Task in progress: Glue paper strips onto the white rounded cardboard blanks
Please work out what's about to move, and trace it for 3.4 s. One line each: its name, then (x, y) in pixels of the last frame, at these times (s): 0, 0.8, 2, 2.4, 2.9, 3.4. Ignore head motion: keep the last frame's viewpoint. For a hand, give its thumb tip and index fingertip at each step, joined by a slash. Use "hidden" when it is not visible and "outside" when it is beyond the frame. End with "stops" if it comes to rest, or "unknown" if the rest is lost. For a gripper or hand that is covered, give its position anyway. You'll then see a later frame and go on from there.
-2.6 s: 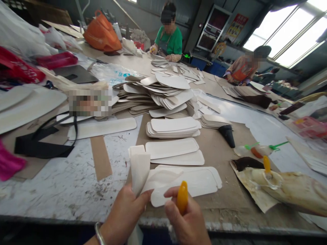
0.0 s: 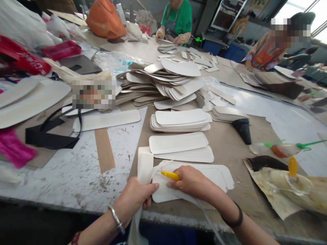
yellow-handled glue brush: (171, 176) (226, 179) (249, 195) (252, 199) (248, 202) (241, 197)
bundle of paper strips: (143, 179) (148, 180) (140, 180) (135, 186) (132, 185) (134, 174)
white rounded cardboard blank: (188, 184) (188, 184) (187, 189) (191, 188) (186, 190) (179, 187)
thin translucent paper strip: (190, 198) (185, 186) (185, 187) (191, 186) (186, 188) (178, 187)
left hand: (161, 182)/(153, 199) (164, 185)/(150, 209) (157, 184)/(140, 203) (154, 182)/(144, 196) (152, 187)/(146, 191) (152, 180)/(140, 194)
right hand: (169, 184)/(174, 187) (222, 180)/(225, 185) (230, 185)/(234, 194) (229, 189)/(237, 202) (230, 191)/(228, 197) (223, 185)/(220, 188)

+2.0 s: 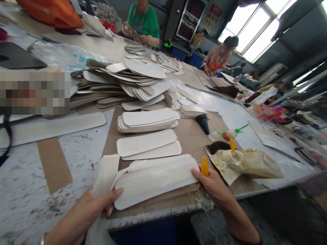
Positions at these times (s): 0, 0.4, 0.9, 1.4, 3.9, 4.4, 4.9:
yellow-handled glue brush: (204, 174) (206, 175) (203, 178) (199, 176) (246, 158) (237, 165) (225, 173)
bundle of paper strips: (104, 187) (96, 195) (93, 194) (96, 183) hidden (108, 174) (107, 179)
white rounded cardboard blank: (156, 182) (160, 180) (156, 184) (150, 183) (147, 142) stops
thin translucent paper strip: (156, 182) (161, 179) (157, 182) (150, 183) (147, 142) stops
left hand: (124, 186)/(105, 212) (119, 185)/(109, 202) (117, 190)/(112, 196) (119, 183)/(106, 202) unknown
right hand: (191, 169)/(196, 176) (191, 172)/(197, 182) (191, 174)/(191, 179) (186, 170)/(185, 174) (242, 156)/(241, 156) unknown

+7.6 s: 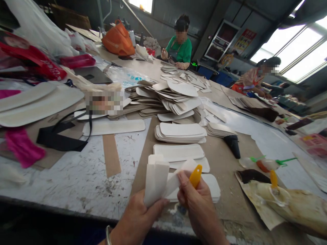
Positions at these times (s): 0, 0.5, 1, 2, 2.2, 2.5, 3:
yellow-handled glue brush: (193, 182) hidden hidden (181, 182) (217, 185) (219, 185) (213, 180)
bundle of paper strips: (155, 187) (145, 181) (148, 175) (151, 173) (151, 174) (153, 175) (154, 176)
thin translucent paper strip: (176, 179) hidden hidden (190, 196) (184, 186) stops
left hand: (166, 198)/(163, 209) (161, 186)/(157, 189) (159, 184)/(153, 197) (164, 180)/(153, 198) (162, 181)/(151, 200) (164, 184)/(152, 203) (165, 186)/(155, 202)

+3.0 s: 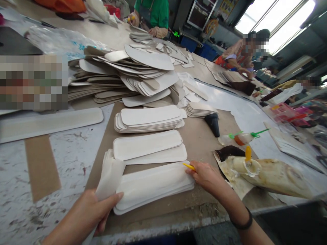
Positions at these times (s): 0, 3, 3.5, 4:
yellow-handled glue brush: (190, 167) (204, 189) (201, 182) (208, 148)
bundle of paper strips: (108, 185) hidden (81, 181) (65, 181)
white rounded cardboard blank: (154, 185) (144, 188) (144, 183) (157, 153)
thin translucent paper strip: (154, 184) (144, 187) (145, 182) (157, 153)
right hand: (189, 168)/(191, 172) (188, 182)/(185, 184) (186, 176)/(184, 181) (198, 145)/(202, 153)

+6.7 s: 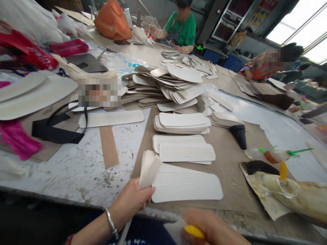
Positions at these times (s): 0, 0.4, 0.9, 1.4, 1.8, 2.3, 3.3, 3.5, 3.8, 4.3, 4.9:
yellow-handled glue brush: (195, 232) (169, 181) (165, 180) (226, 190) (219, 186) (233, 190) (241, 167) (249, 163) (219, 181) (233, 198) (200, 221)
bundle of paper strips: (147, 177) (146, 173) (146, 170) (147, 173) (148, 172) (149, 172) (145, 151) (144, 148) (151, 166) (151, 175) (144, 175)
white rounded cardboard blank: (187, 187) (187, 187) (187, 187) (187, 187) (187, 187) (187, 187) (190, 154) (183, 144) stops
thin translucent paper strip: (176, 231) (190, 206) (191, 205) (187, 186) (185, 186) (187, 188) (190, 154) (183, 144) stops
left hand: (156, 187)/(150, 194) (155, 183)/(153, 190) (158, 179)/(155, 186) (160, 180)/(152, 191) (163, 180)/(153, 191) (163, 180)/(152, 193) (165, 148)/(154, 156) (160, 145)/(154, 149) (162, 174)/(155, 186) (162, 185)/(156, 198) (159, 180)/(150, 194)
right hand: (179, 220)/(183, 237) (167, 186)/(169, 192) (164, 184)/(166, 187) (220, 189)/(219, 192) (215, 188)/(215, 191) (225, 187)/(225, 192) (229, 152)/(231, 163) (250, 149)/(235, 154) (234, 171)/(211, 175) (224, 189)/(224, 193) (193, 216)/(184, 212)

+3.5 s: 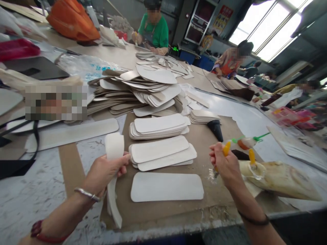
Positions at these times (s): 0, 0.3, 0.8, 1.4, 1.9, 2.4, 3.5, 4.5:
yellow-handled glue brush: (222, 158) (195, 184) (212, 196) (176, 239) (155, 204) (167, 197) (196, 203) (202, 210)
bundle of paper strips: (114, 163) (126, 182) (127, 192) (117, 196) (124, 202) (118, 204) (115, 207) (103, 206)
thin translucent paper strip: hidden hidden hidden hidden hidden (147, 188) (168, 212) (194, 228)
left hand: (133, 156)/(128, 162) (139, 188)/(132, 205) (140, 201)/(134, 218) (134, 198)/(126, 216) (141, 212)/(139, 227) (139, 202)/(138, 195) (130, 195)/(127, 216) (123, 198)/(115, 210)
right hand: (221, 144)/(211, 151) (207, 171)/(189, 178) (203, 189)/(204, 191) (167, 236)/(159, 233) (135, 202)/(140, 210) (149, 189)/(150, 195) (179, 192)/(178, 189) (180, 212)/(188, 230)

